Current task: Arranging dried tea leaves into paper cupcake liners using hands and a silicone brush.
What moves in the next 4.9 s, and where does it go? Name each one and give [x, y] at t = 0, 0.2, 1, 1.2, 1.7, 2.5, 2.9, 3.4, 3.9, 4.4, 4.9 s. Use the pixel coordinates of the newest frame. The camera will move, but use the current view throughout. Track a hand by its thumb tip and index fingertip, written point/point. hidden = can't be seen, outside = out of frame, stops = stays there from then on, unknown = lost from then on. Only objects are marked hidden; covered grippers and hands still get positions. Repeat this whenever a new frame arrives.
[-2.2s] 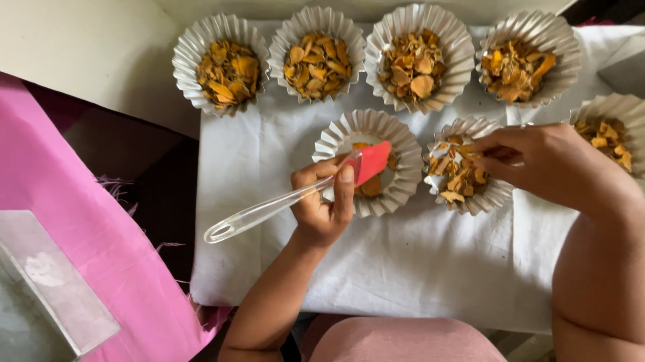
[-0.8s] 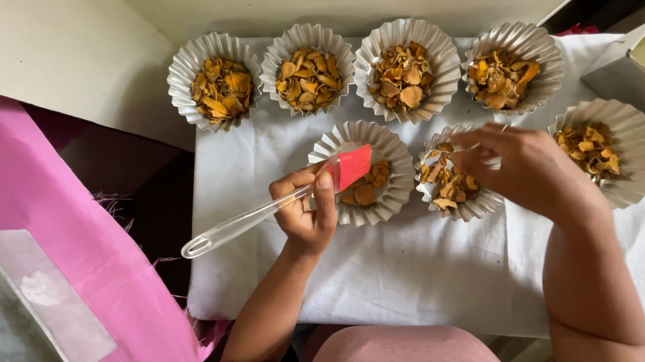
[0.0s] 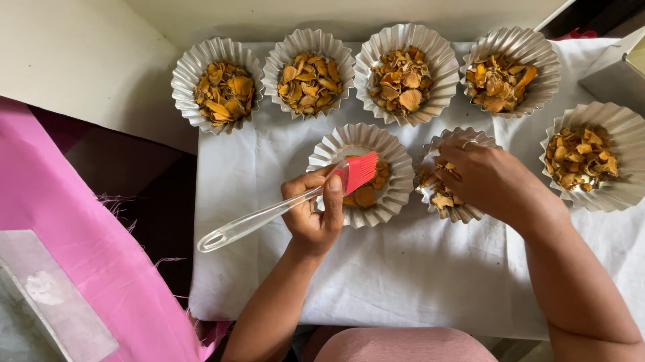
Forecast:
red silicone brush with clear handle: [292, 202] [294, 203] [293, 206] [296, 213] [306, 218] [288, 206] [294, 204] [325, 250] [292, 226] [293, 219] [299, 219]
large dried orange slice: hidden hidden hidden [449, 172] [416, 190] hidden hidden hidden hidden hidden hidden
pinch of dried orange slices: hidden hidden hidden hidden hidden hidden hidden [424, 187] [390, 176] hidden hidden
left hand: [336, 184]/[323, 181] [337, 184]/[323, 182] [338, 186]/[323, 183] [336, 198]/[321, 198] [354, 203]/[338, 202] [331, 186]/[314, 186] [338, 187]/[322, 187] [370, 226]/[357, 227] [339, 196]/[329, 201] [336, 192]/[324, 192] [342, 192]/[337, 199]
right hand: [440, 172]/[448, 169] [452, 183]/[454, 177] [473, 183]/[470, 192] [472, 184]/[487, 179] [423, 189]/[445, 183] [433, 186]/[435, 152] [445, 170]/[456, 181] [426, 196]/[413, 158] [404, 196]/[401, 136] [464, 172]/[462, 162] [462, 169]/[464, 178]

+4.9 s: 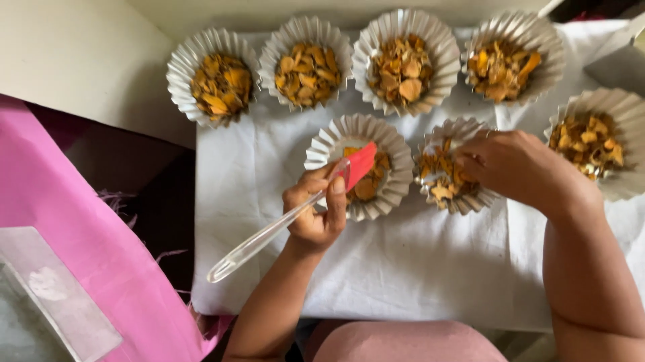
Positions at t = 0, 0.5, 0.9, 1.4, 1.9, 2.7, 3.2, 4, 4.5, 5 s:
red silicone brush with clear handle: [295, 212] [305, 221] [316, 226] [282, 213] [288, 217] [303, 216] [312, 238] [293, 212] stops
left hand: [339, 184]/[334, 192] [351, 199]/[335, 197] [364, 199]/[349, 201] [330, 181]/[316, 186] [330, 188]/[316, 188] [348, 190]/[337, 192] [359, 215]/[344, 216] [334, 184]/[320, 186] [337, 187]/[323, 187] [338, 188]/[325, 188]
right hand: [463, 160]/[465, 168] [446, 164]/[438, 151] [406, 157]/[385, 148] [389, 178]/[383, 160] [456, 168]/[462, 150] [472, 171]/[472, 172] [446, 177]/[435, 159] [405, 177]/[391, 156] [450, 176]/[452, 161] [452, 169]/[455, 175]

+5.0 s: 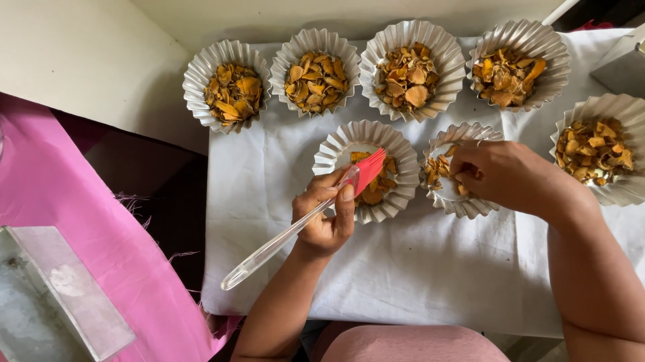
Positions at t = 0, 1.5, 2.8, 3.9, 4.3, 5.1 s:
red silicone brush with clear handle: [306, 218] [295, 232] [303, 231] [299, 221] [301, 220] [296, 215]
left hand: [348, 192]/[335, 192] [334, 206]/[318, 206] [343, 200]/[328, 203] [340, 189]/[326, 194] [344, 192]/[327, 193] [336, 198]/[319, 201]
right hand: [461, 175]/[463, 181] [452, 166]/[449, 141] [450, 174]/[445, 178] [403, 175]/[394, 165] [440, 188]/[440, 164] [430, 179]/[422, 164]

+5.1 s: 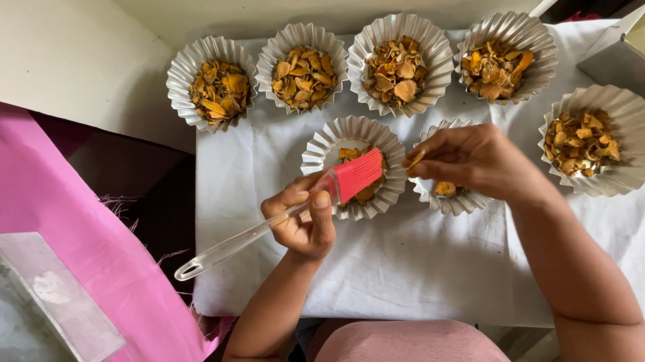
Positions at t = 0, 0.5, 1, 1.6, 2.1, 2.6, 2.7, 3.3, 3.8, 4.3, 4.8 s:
red silicone brush with clear handle: [283, 215] [301, 214] [273, 210] [284, 209] [287, 207] [311, 236] [332, 232] [283, 221] [291, 219] stops
pinch of dried orange slices: [414, 160] [396, 170] hidden hidden hidden hidden hidden hidden hidden hidden hidden
pinch of dried orange slices: hidden hidden hidden hidden [439, 172] [407, 166] [403, 165] [378, 165] hidden hidden hidden
left hand: [324, 197]/[306, 200] [346, 190]/[330, 194] [317, 179]/[303, 185] [330, 182]/[314, 184] [333, 186]/[316, 185] [357, 212]/[342, 212] [366, 203]/[352, 208] [325, 184]/[313, 193] [334, 189]/[318, 192] stops
right hand: [419, 175]/[411, 160] [394, 185]/[390, 170] [425, 153]/[415, 141] [449, 172]/[453, 173] [446, 182]/[436, 171] [418, 187]/[405, 166] [403, 193]/[392, 173] [390, 177]/[378, 160] [436, 204]/[434, 160] [438, 172]/[434, 175] [434, 177]/[438, 174]

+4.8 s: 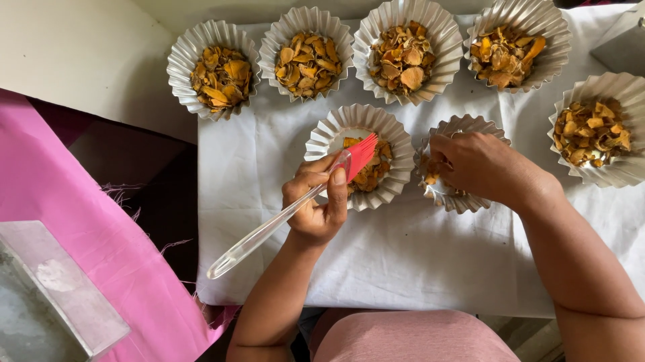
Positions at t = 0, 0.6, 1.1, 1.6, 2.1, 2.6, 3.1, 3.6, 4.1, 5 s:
red silicone brush with clear handle: [296, 205] [310, 209] [296, 217] [299, 214] [299, 215] [295, 213] [287, 205] [273, 204] [281, 205] [284, 204]
pinch of dried orange slices: hidden hidden hidden hidden hidden hidden [400, 155] [371, 156] hidden hidden
left hand: [340, 176]/[323, 179] [353, 187]/[336, 191] [340, 186]/[324, 189] [343, 182]/[329, 184] [343, 183]/[328, 185] [341, 183]/[324, 185] [338, 174]/[323, 181] [318, 166]/[308, 176] [326, 171]/[309, 176] [330, 172]/[313, 175]
right hand: [441, 166]/[445, 162] [400, 170]/[395, 163] [413, 151]/[403, 142] [460, 181]/[463, 171] [480, 158]/[480, 160] [467, 154]/[462, 143] [402, 159]/[398, 145] [384, 167]/[375, 149] [458, 194]/[455, 154] [433, 154]/[434, 152]

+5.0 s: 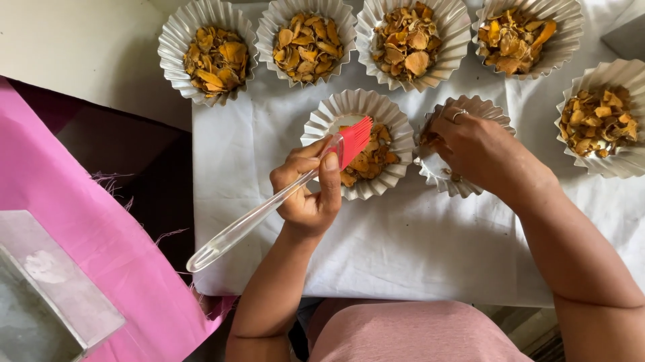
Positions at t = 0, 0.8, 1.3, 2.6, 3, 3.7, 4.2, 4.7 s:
red silicone brush with clear handle: [283, 194] [286, 199] [290, 194] [275, 192] [274, 192] [280, 192] [279, 191] [301, 192]
pinch of dried orange slices: hidden [425, 148] [399, 151] hidden hidden hidden hidden hidden
pinch of dried orange slices: hidden hidden hidden hidden hidden hidden [432, 152] [401, 152]
left hand: [331, 160]/[314, 164] [331, 180]/[308, 182] [337, 169]/[319, 174] [323, 161]/[305, 167] [324, 158]/[308, 165] [330, 156]/[315, 165] [326, 169]/[307, 171] [350, 168]/[335, 172]
right hand: [436, 143]/[437, 140] [436, 156]/[426, 145] [405, 151]/[398, 137] [448, 157]/[446, 146] [425, 161]/[431, 145] [430, 151]/[430, 143] [441, 161]/[433, 152] [401, 159]/[400, 146]

